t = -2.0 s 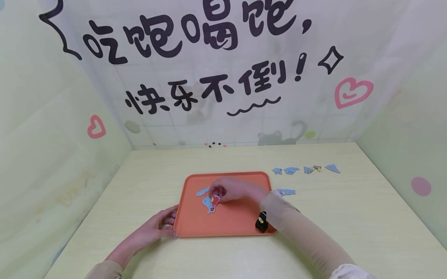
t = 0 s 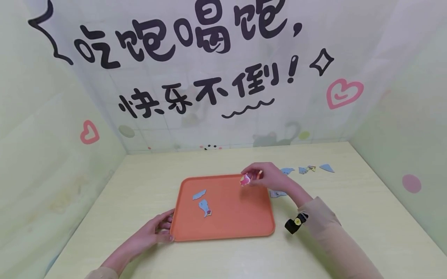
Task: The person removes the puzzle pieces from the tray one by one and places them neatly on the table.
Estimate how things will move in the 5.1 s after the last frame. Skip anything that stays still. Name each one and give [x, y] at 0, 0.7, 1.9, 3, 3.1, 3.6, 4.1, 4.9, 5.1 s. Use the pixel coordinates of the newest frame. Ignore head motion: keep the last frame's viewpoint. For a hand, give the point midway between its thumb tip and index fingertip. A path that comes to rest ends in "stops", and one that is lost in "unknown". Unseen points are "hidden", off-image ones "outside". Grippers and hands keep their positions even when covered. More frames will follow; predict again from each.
red and white puzzle piece: [245, 180] [263, 177] [293, 176] [300, 188] [300, 188] stops
right hand: [237, 179] [254, 176] [285, 176] [293, 188] [293, 188] [293, 190] stops

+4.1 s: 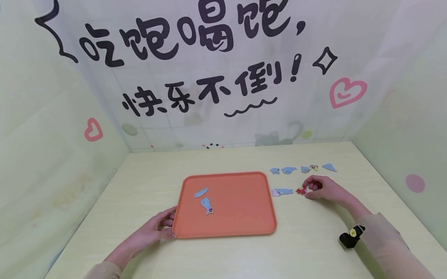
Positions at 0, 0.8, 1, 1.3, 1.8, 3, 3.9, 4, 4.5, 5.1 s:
right hand: [296, 190] [295, 191] [295, 191] [295, 191] [295, 189] [250, 160] [205, 160] [202, 161] [191, 175] [192, 188]

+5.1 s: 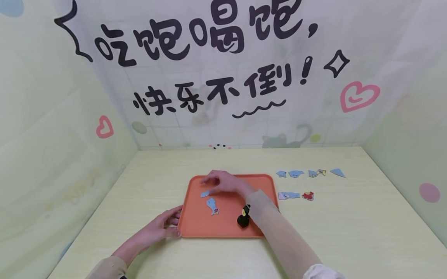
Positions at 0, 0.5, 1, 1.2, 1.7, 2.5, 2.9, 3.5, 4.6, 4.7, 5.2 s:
narrow plain blue puzzle piece: [207, 193] [207, 193] [207, 193] [207, 193] [208, 191] [214, 181] [219, 175] [234, 166] [282, 163] [288, 163] [313, 168]
right hand: [198, 188] [200, 192] [201, 192] [200, 192] [200, 190] [207, 181] [213, 175] [228, 166] [276, 164] [281, 164] [306, 169]

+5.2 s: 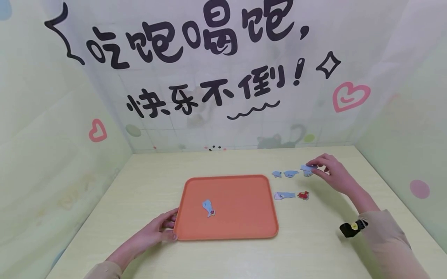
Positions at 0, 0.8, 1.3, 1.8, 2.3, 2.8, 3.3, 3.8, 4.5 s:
narrow plain blue puzzle piece: [307, 167] [321, 182] [320, 190] [319, 193] stops
right hand: [301, 169] [313, 182] [313, 188] [312, 192] [311, 193] [311, 193] [311, 193] [309, 192] [269, 180]

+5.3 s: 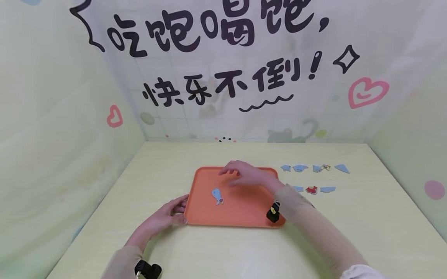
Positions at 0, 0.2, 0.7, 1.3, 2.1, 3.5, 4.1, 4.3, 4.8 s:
right hand: [217, 179] [212, 183] [206, 193] [208, 196] [212, 195] [214, 196] [215, 194] stops

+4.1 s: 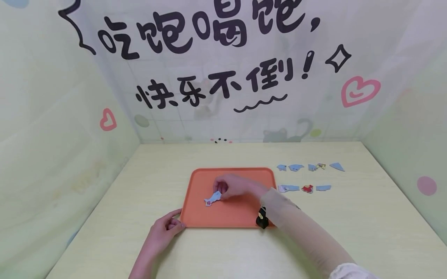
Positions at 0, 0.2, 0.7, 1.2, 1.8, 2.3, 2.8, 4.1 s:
blue puzzle piece with red-spotted tip: [214, 198] [214, 198] [214, 197] [219, 191] [245, 178] [276, 168] [310, 164] [348, 179]
right hand: [211, 195] [211, 194] [211, 193] [215, 187] [241, 173] [272, 166] [308, 161] [345, 179]

